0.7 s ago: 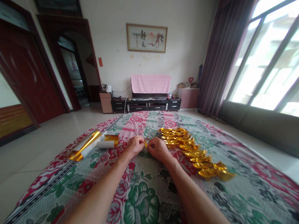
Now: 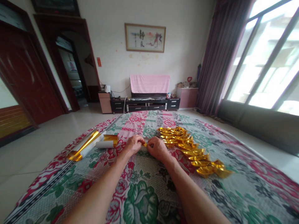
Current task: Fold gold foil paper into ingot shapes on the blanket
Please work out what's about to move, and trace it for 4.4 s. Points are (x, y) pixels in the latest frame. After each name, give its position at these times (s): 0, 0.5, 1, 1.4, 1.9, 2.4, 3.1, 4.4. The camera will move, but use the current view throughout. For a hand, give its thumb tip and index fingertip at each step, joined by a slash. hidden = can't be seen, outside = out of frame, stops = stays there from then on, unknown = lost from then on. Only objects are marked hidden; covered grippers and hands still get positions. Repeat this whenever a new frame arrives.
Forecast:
left hand: (140, 143)/(145, 144) (144, 143)/(145, 143) (140, 142)/(145, 142) (140, 142)/(144, 142) (140, 142)/(142, 135) (141, 142)/(143, 142) (143, 143)/(145, 145) (142, 139)/(146, 138)
right hand: (150, 146)/(147, 148) (149, 146)/(147, 148) (150, 146)/(147, 146) (152, 143)/(150, 138) (151, 142)/(150, 137) (150, 142)/(150, 135) (149, 142)/(147, 146) (150, 140)/(148, 139)

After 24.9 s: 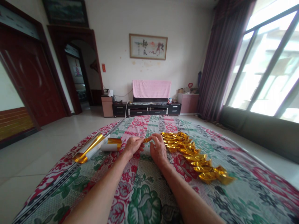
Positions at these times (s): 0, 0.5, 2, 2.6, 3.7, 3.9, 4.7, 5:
right hand: (153, 144)/(149, 139) (152, 141)/(148, 139) (154, 141)/(149, 143) (153, 141)/(150, 145) (153, 142)/(149, 145) (153, 141)/(150, 146) (153, 141)/(150, 144) (155, 141)/(151, 139)

